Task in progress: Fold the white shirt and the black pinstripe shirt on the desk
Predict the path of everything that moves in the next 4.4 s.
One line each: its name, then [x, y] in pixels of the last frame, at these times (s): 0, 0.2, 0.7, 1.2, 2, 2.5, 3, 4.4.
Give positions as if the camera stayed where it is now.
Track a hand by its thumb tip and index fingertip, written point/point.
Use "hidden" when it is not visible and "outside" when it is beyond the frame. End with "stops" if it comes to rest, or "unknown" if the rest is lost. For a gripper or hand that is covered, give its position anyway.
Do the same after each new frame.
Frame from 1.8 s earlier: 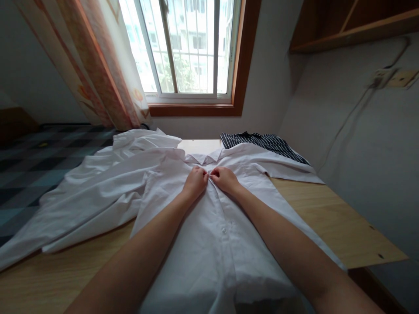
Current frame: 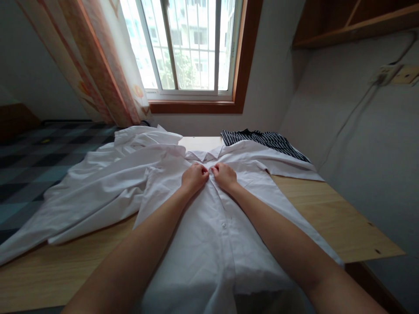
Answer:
left hand: [207, 172]/[206, 174] [207, 171]/[207, 174] [207, 171]/[207, 173] [207, 171]/[211, 166] [207, 170]/[210, 164] [209, 180]/[206, 172] [211, 184]/[208, 173] [216, 190]/[214, 190]
right hand: [212, 169]/[213, 171] [213, 168]/[213, 172] [213, 169]/[213, 173] [221, 167]/[216, 165] [214, 172]/[213, 167] [215, 171]/[213, 165] [210, 179]/[210, 173] [223, 186]/[219, 187]

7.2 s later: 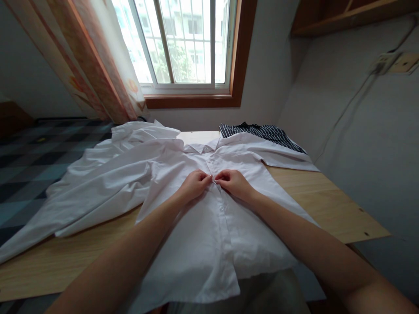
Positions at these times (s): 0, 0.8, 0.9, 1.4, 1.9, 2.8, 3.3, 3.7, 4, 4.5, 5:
white button-up shirt: [218, 194] [217, 194] [217, 194] [217, 195] [218, 194] [218, 194] [219, 194] [219, 194] [218, 193] [216, 181] [216, 178]
left hand: [212, 176]/[209, 186] [210, 179]/[208, 188] [210, 179]/[208, 187] [210, 179]/[208, 187] [211, 179]/[207, 187] [214, 180]/[210, 185] [211, 179]/[209, 186] [211, 190]/[213, 181] [212, 193]/[207, 180] [210, 178]/[205, 167] [207, 173]/[208, 165]
right hand: [216, 182]/[214, 182] [216, 183]/[214, 183] [215, 183]/[215, 184] [213, 183]/[214, 185] [214, 179]/[215, 184] [215, 176]/[219, 184] [217, 179]/[220, 186] [227, 184]/[223, 180] [224, 190]/[221, 180] [221, 177]/[219, 167] [221, 173]/[219, 165]

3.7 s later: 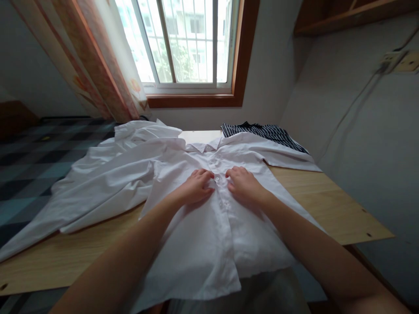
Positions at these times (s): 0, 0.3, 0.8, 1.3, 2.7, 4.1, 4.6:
white button-up shirt: [220, 193] [220, 192] [218, 180] [217, 178] [218, 178] stops
left hand: [213, 189]/[214, 180] [214, 192]/[208, 179] [211, 177]/[206, 166] [208, 173]/[209, 164] [219, 182]/[220, 176] [219, 183]/[214, 187] [218, 182]/[213, 187]
right hand: [229, 183]/[224, 179] [225, 190]/[223, 179] [222, 176]/[220, 166] [222, 172]/[220, 165] [225, 176]/[229, 180] [224, 183]/[222, 185] [222, 184]/[221, 185]

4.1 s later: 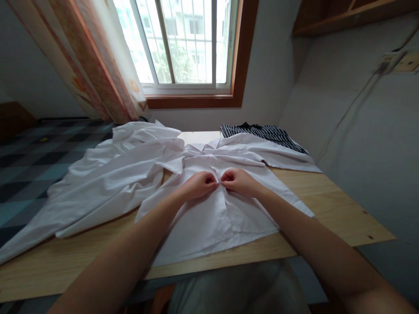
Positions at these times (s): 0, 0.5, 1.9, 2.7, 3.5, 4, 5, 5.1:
left hand: [218, 184]/[213, 188] [218, 184]/[213, 189] [218, 183]/[212, 190] [217, 180]/[212, 187] [215, 181]/[214, 184] [217, 183]/[214, 175] [216, 183]/[213, 178] [215, 183]/[213, 178]
right hand: [224, 185]/[221, 187] [222, 185]/[221, 187] [218, 185]/[219, 186] [220, 180]/[221, 186] [218, 182]/[219, 185] [218, 179]/[219, 185] [216, 184]/[223, 186] [214, 194]/[220, 187]

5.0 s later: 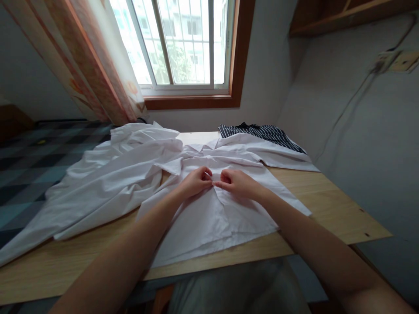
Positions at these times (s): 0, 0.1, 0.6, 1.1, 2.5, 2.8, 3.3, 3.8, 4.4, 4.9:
white button-up shirt: [215, 184] [217, 184] [217, 185] [215, 186] [214, 202] [214, 204] [214, 206] [214, 210] [214, 221] [215, 216]
left hand: [215, 184]/[212, 178] [214, 183]/[212, 179] [214, 183]/[211, 179] [203, 163]/[202, 161] [212, 265]/[211, 230] [208, 269]/[209, 237] [207, 233]/[208, 219] [205, 271]/[219, 242] [188, 302]/[212, 278] [201, 190]/[206, 179]
right hand: [215, 184]/[222, 186] [212, 194]/[219, 187] [243, 204]/[236, 201] [229, 219]/[232, 226] [254, 236]/[246, 225] [232, 210]/[225, 194] [227, 243]/[219, 210] [233, 256]/[218, 227] outside/[217, 273] [228, 191]/[225, 178]

